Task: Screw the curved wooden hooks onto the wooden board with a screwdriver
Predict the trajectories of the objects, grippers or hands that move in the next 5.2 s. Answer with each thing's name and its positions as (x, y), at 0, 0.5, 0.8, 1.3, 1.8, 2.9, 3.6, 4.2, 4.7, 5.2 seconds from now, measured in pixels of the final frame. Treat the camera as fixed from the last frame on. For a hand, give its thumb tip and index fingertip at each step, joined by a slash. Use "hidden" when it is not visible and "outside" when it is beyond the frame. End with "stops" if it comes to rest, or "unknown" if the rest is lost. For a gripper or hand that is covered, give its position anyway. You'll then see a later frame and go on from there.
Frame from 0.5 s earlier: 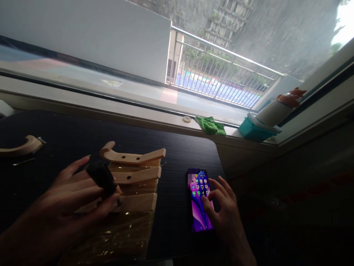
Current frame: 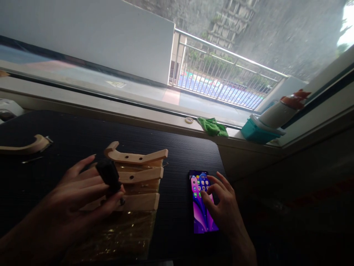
black-handled screwdriver: (111, 180) (112, 178) (113, 177) (117, 175) (120, 177) (117, 176) stops
right hand: (203, 192)/(207, 198) (218, 225)/(221, 231) (219, 234)/(221, 240) (221, 236)/(223, 240) (219, 240)/(220, 240) (218, 241)/(218, 239) (216, 238)/(216, 237) (221, 241)/(221, 244) (223, 243)/(224, 246) (215, 239)/(217, 239)

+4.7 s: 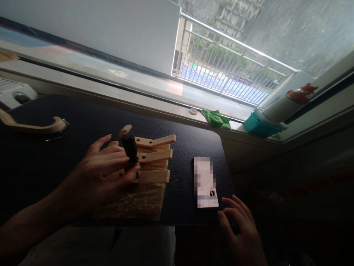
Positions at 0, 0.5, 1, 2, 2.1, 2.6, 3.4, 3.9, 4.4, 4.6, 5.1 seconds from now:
black-handled screwdriver: (131, 151) (131, 151) (131, 152) (132, 152) (131, 152) (133, 154) (136, 155) (138, 155) (137, 155) stops
right hand: (221, 215)/(221, 217) (215, 211)/(216, 212) (198, 197)/(202, 200) (209, 206)/(213, 207) (205, 202)/(209, 204) (212, 209)/(215, 211) (236, 195)/(234, 188) (216, 182)/(202, 176) (226, 206)/(215, 207) (222, 196)/(213, 199) (220, 193)/(212, 197)

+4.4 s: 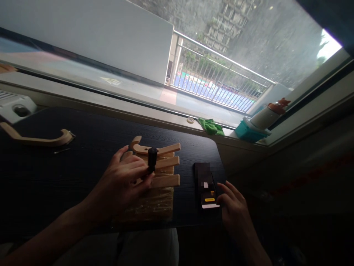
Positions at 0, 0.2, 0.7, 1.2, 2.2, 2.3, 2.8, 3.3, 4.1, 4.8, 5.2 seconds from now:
black-handled screwdriver: (152, 163) (150, 163) (149, 163) (149, 162) (149, 162) (149, 163) (149, 162) (149, 162) (152, 163) (150, 174) (145, 176)
left hand: (151, 176)/(149, 181) (151, 177)/(149, 181) (150, 177)/(149, 180) (150, 177)/(149, 180) (150, 176)/(149, 180) (150, 176)/(149, 180) (150, 177)/(149, 181) (151, 177)/(150, 180) (151, 176)/(149, 182) (140, 183)/(148, 174) (133, 193)/(141, 192)
right hand: (227, 205)/(218, 206) (223, 197)/(214, 200) (221, 194)/(214, 198) (224, 195)/(216, 198) (228, 203)/(221, 207) (228, 210)/(221, 214) (223, 224)/(215, 229) (227, 208)/(216, 207) (202, 158)/(191, 150) (159, 171)/(155, 175) (153, 172)/(152, 180)

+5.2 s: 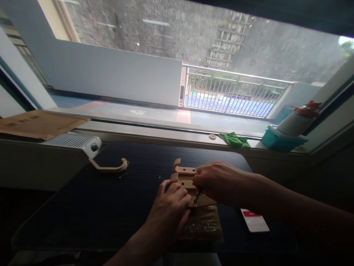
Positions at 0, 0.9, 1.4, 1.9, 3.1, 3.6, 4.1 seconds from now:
left hand: (187, 208)/(193, 207) (194, 203)/(196, 208) (199, 200)/(201, 202) (199, 197)/(199, 203) (198, 197)/(198, 204) (199, 197)/(202, 199) (191, 197)/(199, 194)
right hand: (204, 188)/(205, 195) (193, 193)/(186, 201) (198, 194)/(197, 199) (236, 183)/(244, 174) (234, 189)/(246, 181) (209, 187)/(199, 178) (204, 192)/(206, 196)

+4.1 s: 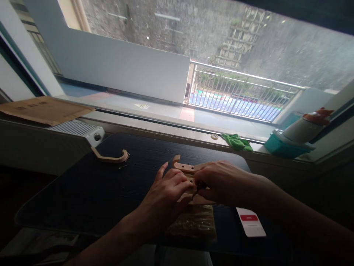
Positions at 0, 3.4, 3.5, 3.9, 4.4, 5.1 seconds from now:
black-handled screwdriver: (199, 187) hidden (194, 194) (199, 188) stops
left hand: (187, 194)/(196, 192) (193, 202)/(197, 203) (193, 201)/(195, 204) (193, 202)/(191, 206) (196, 200)/(193, 204) (195, 199)/(193, 202)

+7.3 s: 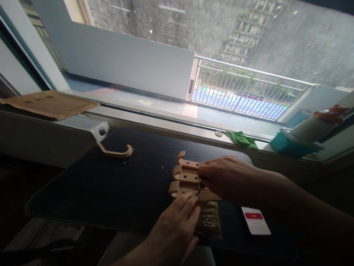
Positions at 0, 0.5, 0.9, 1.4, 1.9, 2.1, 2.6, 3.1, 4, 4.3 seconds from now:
left hand: (197, 237)/(203, 210) (193, 230)/(199, 209) (193, 226)/(200, 209) stops

